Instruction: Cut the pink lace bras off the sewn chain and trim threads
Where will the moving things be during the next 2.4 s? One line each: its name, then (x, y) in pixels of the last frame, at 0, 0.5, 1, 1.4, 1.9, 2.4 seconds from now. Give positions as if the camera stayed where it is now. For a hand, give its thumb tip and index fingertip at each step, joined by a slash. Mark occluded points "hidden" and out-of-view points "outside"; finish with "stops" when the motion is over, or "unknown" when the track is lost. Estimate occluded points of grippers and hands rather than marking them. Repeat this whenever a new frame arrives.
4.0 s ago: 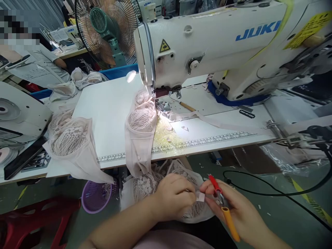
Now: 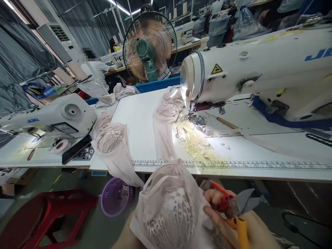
scissors with red and orange handles: (236, 214) (217, 206) (202, 200) (192, 196) (187, 197) (182, 193)
pink lace bra: (171, 211) (172, 225) (173, 240) (165, 231) (180, 231) (180, 232)
left hand: (146, 199)/(154, 191) (147, 226)/(152, 208) outside (148, 217)/(136, 225) (185, 213)/(181, 216) (182, 215)/(173, 211)

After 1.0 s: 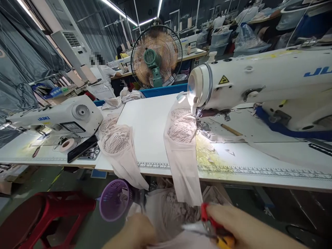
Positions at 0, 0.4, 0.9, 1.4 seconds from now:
scissors with red and orange handles: (209, 201) (198, 197) (194, 198) (190, 194)
pink lace bra: (179, 241) (171, 231) (188, 231) (188, 232)
left hand: outside (153, 217)/(141, 226) (192, 214)/(188, 216) (190, 214)/(180, 212)

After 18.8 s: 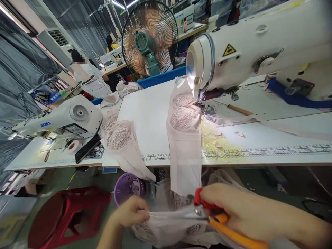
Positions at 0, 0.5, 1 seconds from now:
scissors with red and orange handles: (207, 215) (201, 199) (199, 186)
pink lace bra: (171, 227) (198, 222) (201, 222)
left hand: (152, 216)/(146, 221) (197, 215)/(198, 210) (199, 206)/(187, 207)
right hand: (215, 219)/(215, 218) (206, 205)/(214, 202) (208, 196)/(214, 192)

